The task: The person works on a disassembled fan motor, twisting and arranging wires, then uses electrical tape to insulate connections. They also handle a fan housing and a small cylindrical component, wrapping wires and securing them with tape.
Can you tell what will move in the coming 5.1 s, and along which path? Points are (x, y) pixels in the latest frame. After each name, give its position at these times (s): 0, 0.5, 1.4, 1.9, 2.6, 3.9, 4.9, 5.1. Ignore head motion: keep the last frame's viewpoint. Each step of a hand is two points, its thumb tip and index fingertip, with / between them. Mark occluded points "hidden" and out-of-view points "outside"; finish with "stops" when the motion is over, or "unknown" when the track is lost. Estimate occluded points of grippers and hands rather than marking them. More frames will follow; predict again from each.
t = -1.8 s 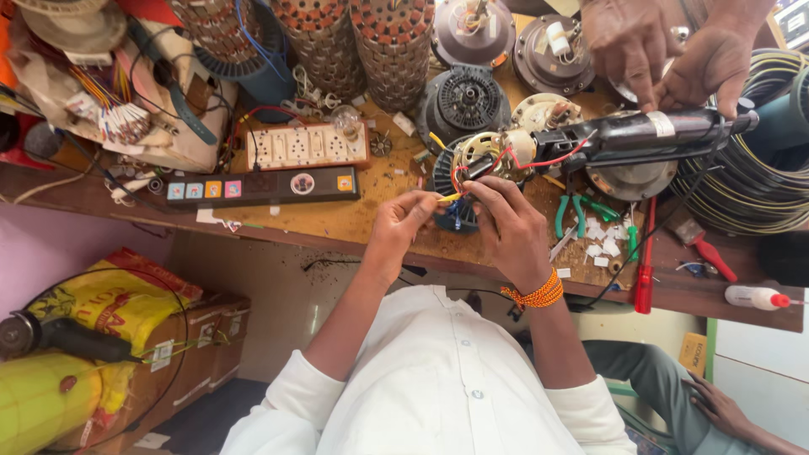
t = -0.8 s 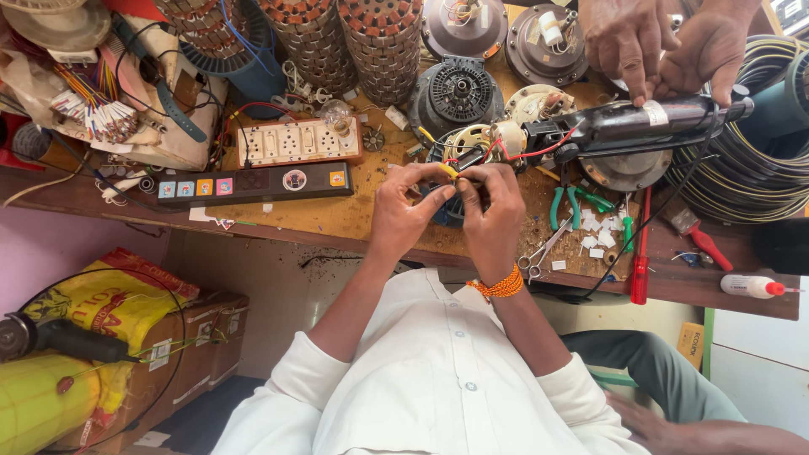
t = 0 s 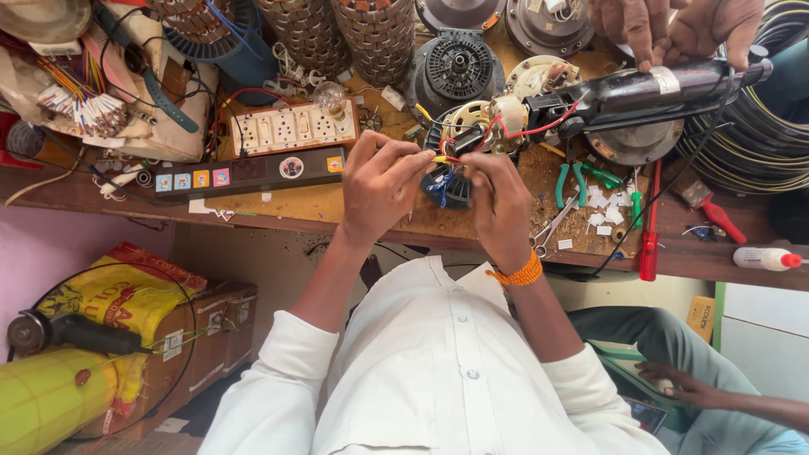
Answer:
bundle of fan motor wires with yellow and blue sleeves: (446, 162) (445, 163) (461, 176) (481, 179) (481, 181) (495, 184) (514, 186) (519, 183)
left hand: (429, 165)/(428, 155) (428, 162)/(425, 152) (460, 188)/(432, 137) (492, 152)/(481, 140) (465, 170)/(470, 169) (487, 180)/(483, 155) (485, 154)/(489, 150) (495, 160)/(501, 157)
right hand: (479, 175)/(467, 165) (475, 200)/(454, 206) (470, 194)/(460, 190) (478, 199)/(470, 185) (484, 202)/(478, 189) (490, 205)/(487, 194) (503, 204)/(495, 191) (507, 206)/(501, 190)

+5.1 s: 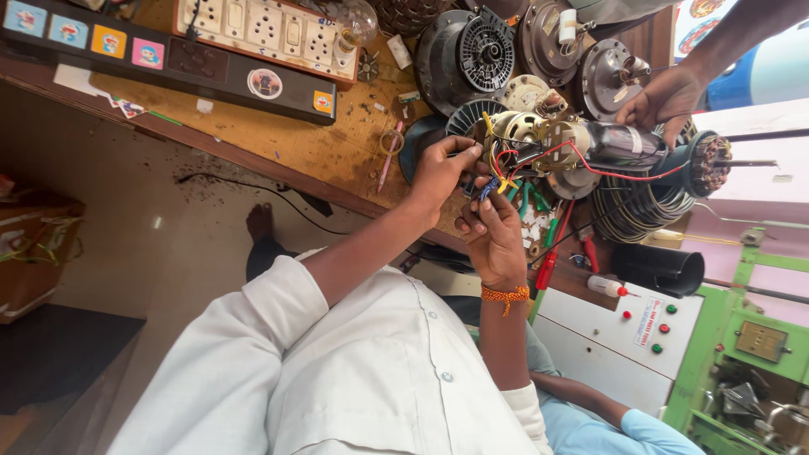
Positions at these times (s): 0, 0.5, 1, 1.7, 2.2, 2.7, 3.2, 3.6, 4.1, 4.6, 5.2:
bundle of fan motor wires with yellow and blue sleeves: (498, 181) (503, 181) (496, 170) (495, 162) (485, 161) (484, 158) (476, 156) (469, 151) (468, 148) (466, 152) (474, 157)
left hand: (479, 150)/(481, 147) (493, 157)/(469, 131) (485, 138)/(463, 109) (506, 161)/(485, 117) (471, 150)/(476, 156) (472, 157)/(472, 154) (450, 152)/(450, 147) (465, 132)/(461, 134) (458, 126)/(461, 127) (453, 134)/(451, 137) (475, 169)/(464, 148)
right hand: (487, 201)/(481, 183) (483, 200)/(481, 186) (488, 197)/(485, 181) (483, 197)/(478, 181) (483, 193)/(474, 176) (479, 191)/(482, 175) (478, 193)/(478, 173) (469, 189)/(472, 174) (486, 179)/(474, 164) (499, 167)/(494, 164) (488, 183)/(484, 185)

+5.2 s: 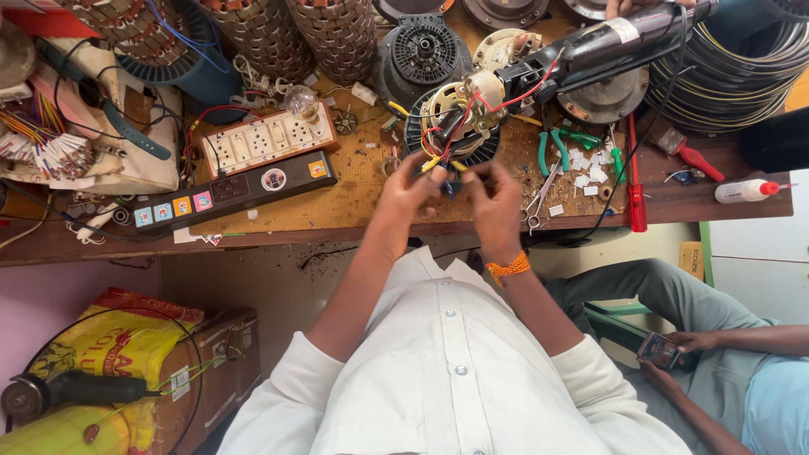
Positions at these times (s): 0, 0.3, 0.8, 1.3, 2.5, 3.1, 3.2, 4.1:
bundle of fan motor wires with yellow and blue sleeves: (439, 161) (431, 157) (424, 160) (424, 159) (407, 167) (410, 169) (414, 170) (433, 168)
left hand: (436, 171)/(431, 157) (425, 160)/(412, 138) (411, 164)/(409, 159) (397, 154)/(401, 155) (409, 174)/(415, 173) (415, 190)/(424, 183) (413, 190)/(424, 186) (430, 187)/(442, 194)
right hand: (466, 174)/(465, 178) (480, 154)/(473, 156) (446, 165)/(448, 160) (455, 166)/(448, 181) (461, 167)/(444, 181) (453, 173)/(440, 187) (455, 177)/(443, 190) (439, 163)/(432, 166)

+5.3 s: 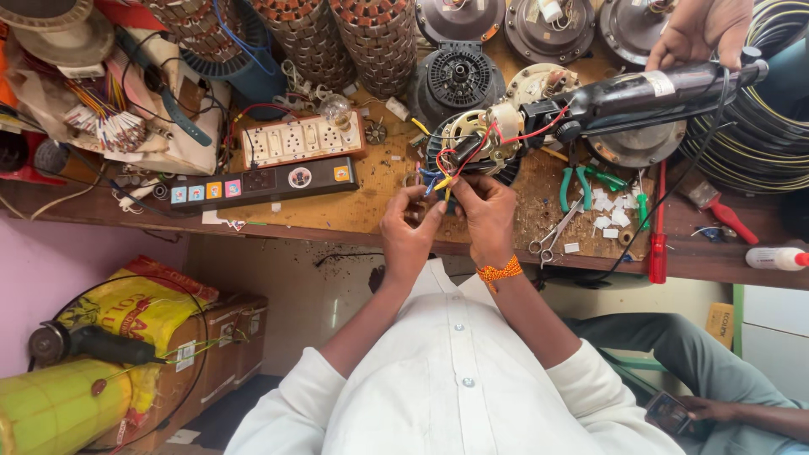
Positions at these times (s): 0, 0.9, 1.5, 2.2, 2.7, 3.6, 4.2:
left hand: (442, 207)/(429, 193) (440, 202)/(431, 200) (432, 194)/(426, 189) (429, 200)/(425, 189) (416, 181)/(419, 181) (443, 200)/(436, 188) (407, 228)/(411, 222)

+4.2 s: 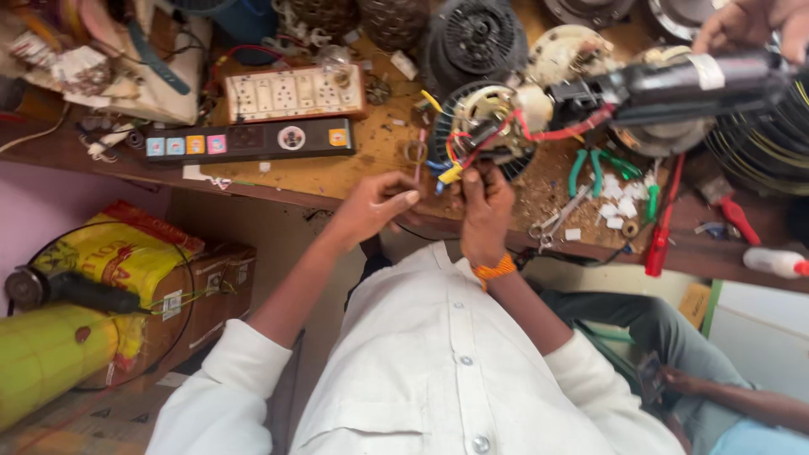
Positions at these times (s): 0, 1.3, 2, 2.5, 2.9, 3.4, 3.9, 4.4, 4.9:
bundle of fan motor wires with yellow and blue sleeves: (451, 169) (461, 167) (494, 174) (496, 176) (504, 167) stops
left hand: (409, 200)/(413, 194) (474, 188)/(474, 178) (465, 181)/(467, 184) (463, 193)/(467, 177) (465, 174)/(472, 179) (474, 184)/(475, 188) (474, 181)/(476, 185) (463, 170)/(472, 178) (483, 183)/(494, 183)
right hand: (471, 169)/(464, 173) (489, 192)/(494, 190) (489, 191)/(481, 186) (486, 183)/(486, 181) (491, 184)/(481, 187) (486, 184)/(491, 172) (476, 189)/(505, 160) (476, 179)/(500, 157) (495, 187)/(499, 173)

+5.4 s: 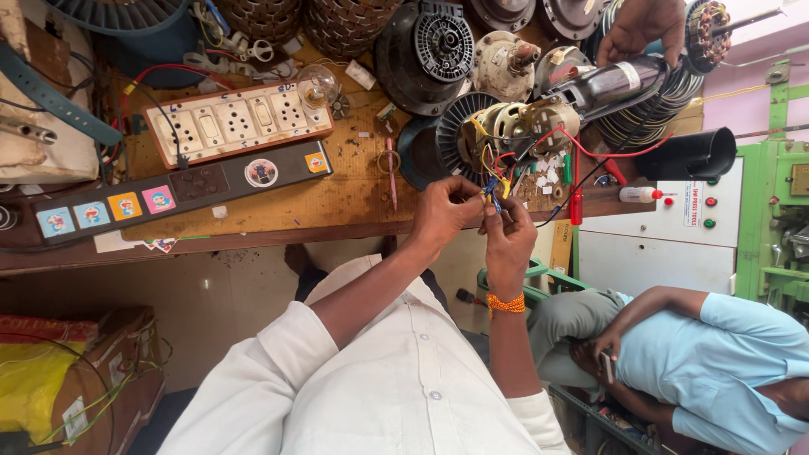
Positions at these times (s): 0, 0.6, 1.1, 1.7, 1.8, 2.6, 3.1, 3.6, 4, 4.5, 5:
bundle of fan motor wires with yellow and blue sleeves: (496, 185) (501, 194) (508, 191) (507, 194) (506, 193) (484, 184) (474, 184) (465, 167) (446, 166) (434, 166) (446, 173)
left hand: (482, 199)/(479, 199) (481, 207)/(473, 204) (476, 199)/(477, 207) (477, 203)/(473, 202) (474, 201)/(470, 201) (461, 197)/(459, 202) (454, 194)/(450, 205) (440, 190)/(442, 176) (433, 167)/(433, 162) (429, 173)/(430, 160) (445, 170)/(446, 173)
right hand: (489, 205)/(488, 201) (491, 209)/(484, 204) (493, 210)/(509, 187) (489, 196)/(489, 188) (478, 198)/(484, 191) (473, 204)/(467, 202) (463, 198)/(452, 188) (464, 184)/(461, 180) (457, 189)/(458, 185) (462, 190)/(460, 183) (475, 219)/(476, 225)

